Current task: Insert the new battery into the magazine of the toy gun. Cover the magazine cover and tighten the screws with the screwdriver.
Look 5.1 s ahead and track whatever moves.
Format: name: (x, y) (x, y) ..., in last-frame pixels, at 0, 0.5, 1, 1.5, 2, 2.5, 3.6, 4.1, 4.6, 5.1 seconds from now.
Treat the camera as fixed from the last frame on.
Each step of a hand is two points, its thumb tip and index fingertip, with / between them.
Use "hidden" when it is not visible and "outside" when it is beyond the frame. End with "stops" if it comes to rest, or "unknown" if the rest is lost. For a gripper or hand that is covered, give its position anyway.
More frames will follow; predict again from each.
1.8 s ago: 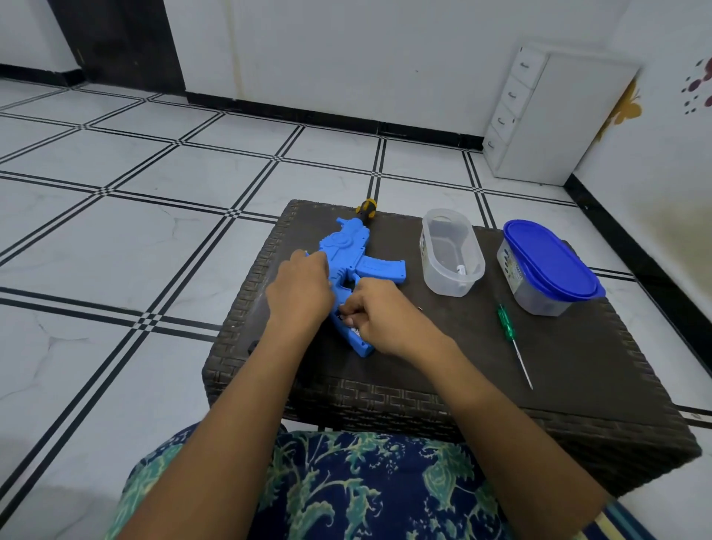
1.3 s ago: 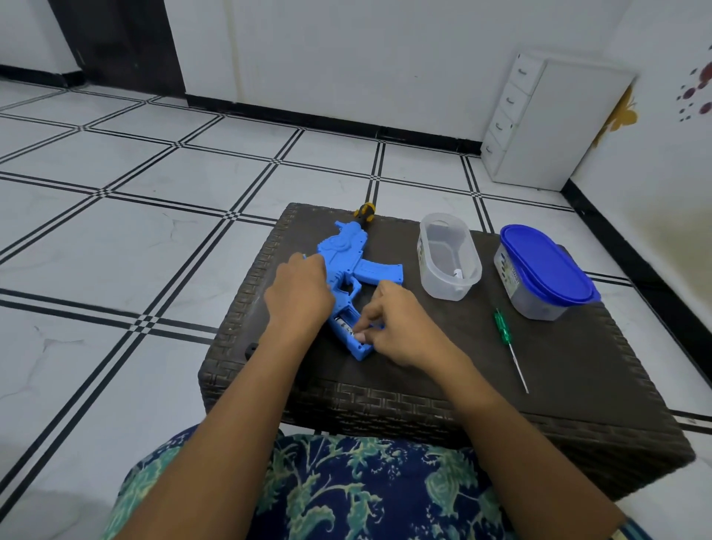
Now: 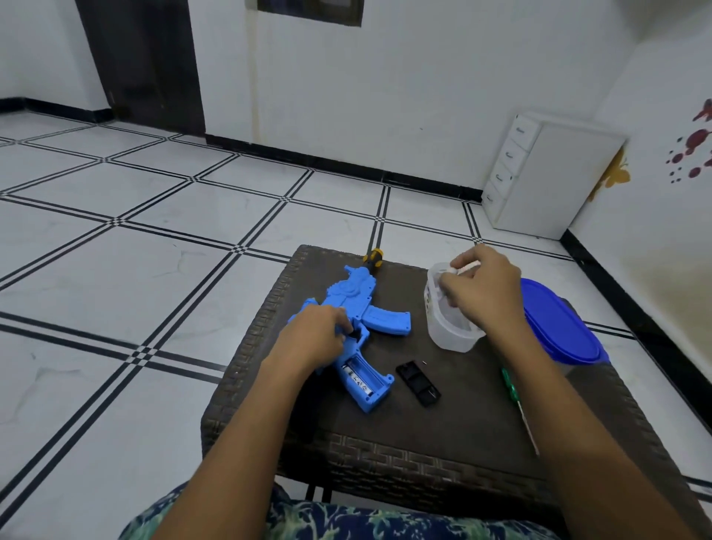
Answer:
blue oval lid: (555, 318) (555, 318) (555, 318) (555, 318) (553, 315) (550, 305) (461, 296) (456, 296) stops
left hand: (336, 333)/(353, 328) (340, 336)/(351, 329) (340, 333)/(351, 327) (352, 326)/(362, 323) (443, 337)/(452, 333) (501, 332)/(500, 332) (443, 310)/(437, 309) (446, 311)/(437, 319) (435, 262)/(420, 271) (427, 253)/(417, 266)
right hand: (448, 275)/(454, 267) (364, 376)/(377, 381) (375, 376)/(374, 368) (448, 363)/(471, 361) (534, 354)/(569, 312) (579, 337)/(589, 331) (483, 319)/(485, 324) (478, 319)/(486, 326) (472, 263)/(475, 278) (471, 259)/(476, 270)

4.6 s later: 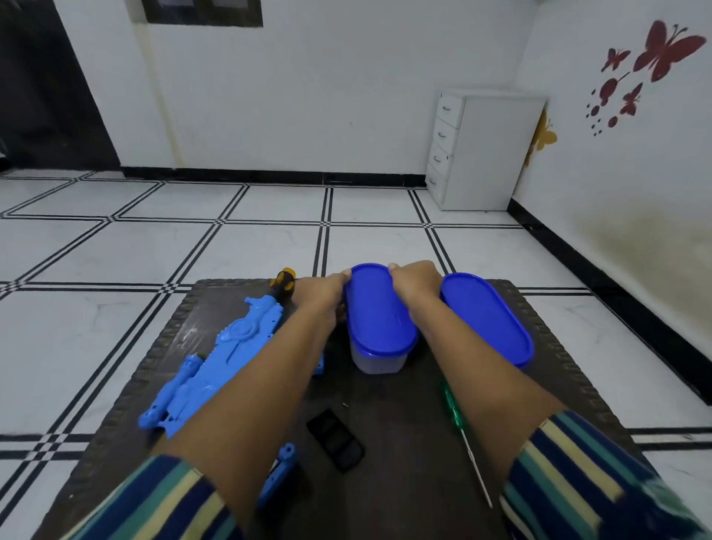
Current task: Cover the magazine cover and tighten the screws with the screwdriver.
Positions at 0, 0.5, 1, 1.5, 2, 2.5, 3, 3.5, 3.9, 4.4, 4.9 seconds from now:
black battery cover: (335, 440) (335, 440) (321, 443) (256, 448) (262, 471) (252, 479) (252, 471) (245, 465) (249, 459) (253, 456) (265, 460)
left hand: (352, 271)/(339, 284) (337, 263)/(331, 280) (243, 411)/(249, 418) (276, 449)/(282, 398) (223, 459)/(265, 426) (237, 449)/(230, 414) (246, 440)/(230, 408) (275, 496)/(244, 411) (281, 499)/(244, 411) (285, 489)/(251, 411) (267, 443)/(237, 399)
right hand: (394, 263)/(400, 281) (388, 260)/(394, 273) (312, 470)/(334, 425) (281, 422)/(295, 405) (267, 508)/(301, 464) (253, 507)/(264, 445) (280, 461)/(259, 431) (283, 460)/(271, 442) (292, 462)/(279, 439) (298, 456)/(286, 430) (348, 399)/(352, 400)

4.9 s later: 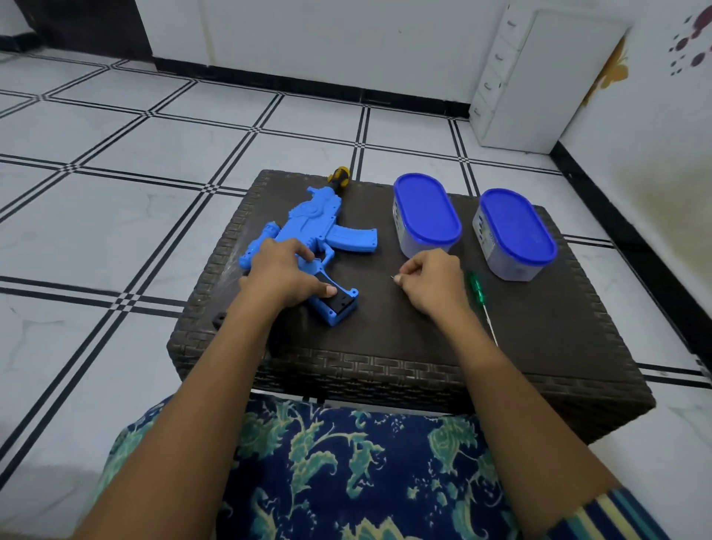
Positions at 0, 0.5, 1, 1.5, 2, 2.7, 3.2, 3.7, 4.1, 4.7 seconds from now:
green-handled screwdriver: (482, 303) (482, 303) (482, 303) (482, 303) (482, 303) (482, 303) (482, 303) (435, 276) (388, 250) (369, 254)
tiny metal screw: (396, 279) (386, 276) (392, 276) (364, 278) (346, 295) (341, 302) (338, 299) hidden hidden hidden
left hand: (338, 290)/(314, 259) (340, 290)/(315, 260) (329, 276)/(310, 263) stops
right hand: (397, 274)/(400, 275) (389, 269)/(396, 269) (392, 272)/(396, 274) (367, 278)/(362, 286) (345, 293)/(344, 297) (336, 303)/(352, 289) (330, 298)/(356, 294) (447, 284)/(457, 273) (390, 237)/(391, 210) (381, 232)/(380, 207)

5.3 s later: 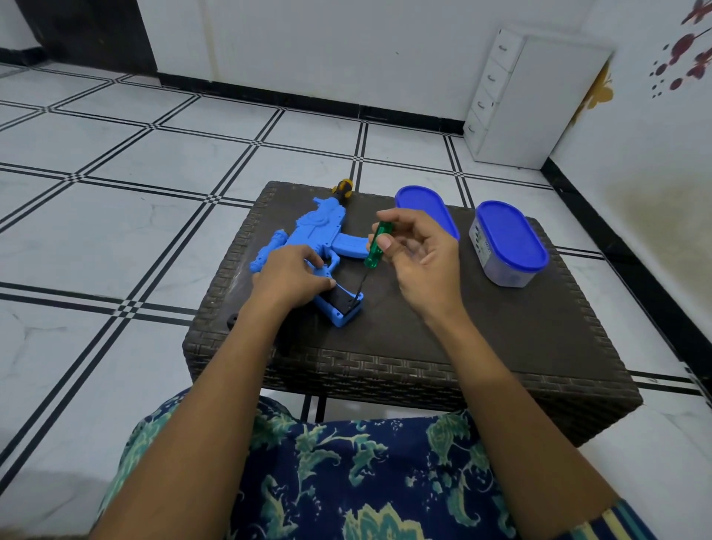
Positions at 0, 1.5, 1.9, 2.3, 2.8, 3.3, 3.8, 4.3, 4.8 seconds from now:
green-handled screwdriver: (372, 261) (359, 256) (359, 260) (355, 264) (361, 255) stops
left hand: (337, 282)/(323, 269) (333, 280)/(334, 255) stops
right hand: (381, 240)/(381, 218) (363, 223)/(354, 206) (353, 228)/(348, 216) (344, 233)/(359, 224) (355, 230)/(358, 212) (361, 235)/(349, 208) (358, 238)/(347, 209) (354, 241)/(346, 222) (354, 248)/(347, 216)

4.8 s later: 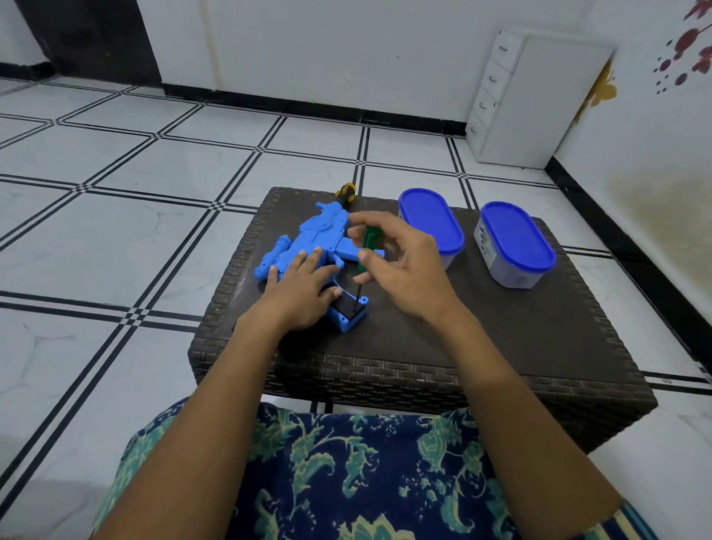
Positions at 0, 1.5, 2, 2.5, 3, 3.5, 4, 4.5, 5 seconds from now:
green-handled screwdriver: (364, 263) (369, 266) (366, 265) (361, 265) (362, 268) (387, 260) (396, 256) (409, 259) (397, 297)
left hand: (338, 285)/(338, 261) (347, 309)/(338, 262) (348, 310)/(338, 262) (349, 308)/(338, 261) (350, 311)/(338, 263) (344, 307)/(338, 262) (341, 303)/(337, 263) (336, 288)/(335, 262) (347, 253)/(351, 258)
right hand: (359, 252)/(350, 220) (370, 246)/(353, 218) (361, 239)/(348, 215) (358, 238)/(347, 212) (357, 242)/(346, 216) (383, 217)/(392, 217) (400, 213)/(406, 215) (393, 263)/(399, 258) (398, 303)/(399, 273)

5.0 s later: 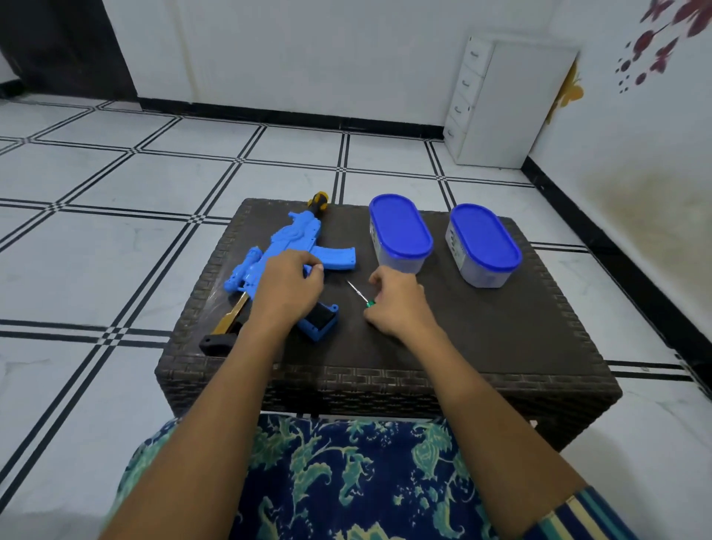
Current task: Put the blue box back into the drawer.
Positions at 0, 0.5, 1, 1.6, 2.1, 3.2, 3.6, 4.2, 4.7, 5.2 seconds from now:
blue oval lid: (400, 225) (400, 225) (409, 225) (426, 242) (434, 248) (437, 257) (438, 255) (429, 256) (429, 222) (428, 72)
clear plastic container: (400, 263) (400, 263) (412, 265) (430, 282) (439, 291) (434, 300) (438, 301) (431, 301) (426, 262) (424, 101)
plastic box with blue lid: (483, 245) (483, 245) (483, 245) (483, 245) (483, 245) (482, 246) (488, 260) (475, 271) (472, 242) (476, 126)
green-handled screwdriver: (368, 303) (381, 317) (381, 317) (392, 283) (376, 251) (389, 254) (392, 255) (385, 245) (386, 208) (383, 54)
left hand: (316, 261)/(321, 266) (384, 245)/(383, 245) (384, 231)/(383, 241) (400, 304)/(378, 304) (411, 238)/(381, 257) (420, 246)/(400, 259) (418, 247)/(405, 261) (414, 254)/(410, 259) (418, 217)/(406, 227) (417, 72)/(404, 102)
right hand: (370, 308)/(370, 279) (433, 240)/(441, 238) (424, 246)/(421, 257) (446, 262)/(446, 277) (457, 264)/(459, 281) (511, 250)/(508, 261) (520, 268)/(524, 280) (493, 259)/(490, 270) (491, 231)/(487, 234) (498, 110)/(492, 115)

